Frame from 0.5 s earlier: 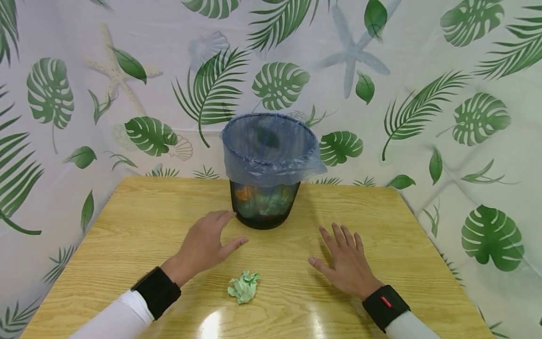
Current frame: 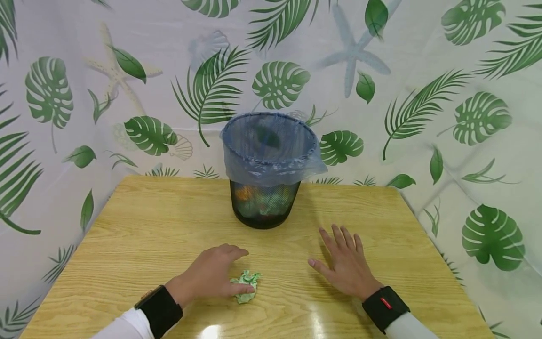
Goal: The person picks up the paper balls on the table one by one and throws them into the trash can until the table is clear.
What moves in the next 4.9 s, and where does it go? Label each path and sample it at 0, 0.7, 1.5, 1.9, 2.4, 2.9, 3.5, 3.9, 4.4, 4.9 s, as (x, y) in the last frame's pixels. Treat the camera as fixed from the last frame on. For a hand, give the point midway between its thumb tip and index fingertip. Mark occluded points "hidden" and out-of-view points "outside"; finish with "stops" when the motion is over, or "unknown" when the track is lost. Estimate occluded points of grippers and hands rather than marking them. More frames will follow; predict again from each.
crumpled light green paper ball: (246, 285) (246, 286) (245, 234) (247, 198) (254, 164) (255, 139) (262, 138) hidden hidden hidden
left hand: (262, 261) (261, 278) (260, 232) (263, 200) (267, 167) (266, 145) (272, 143) (271, 145) (261, 153) (242, 177)

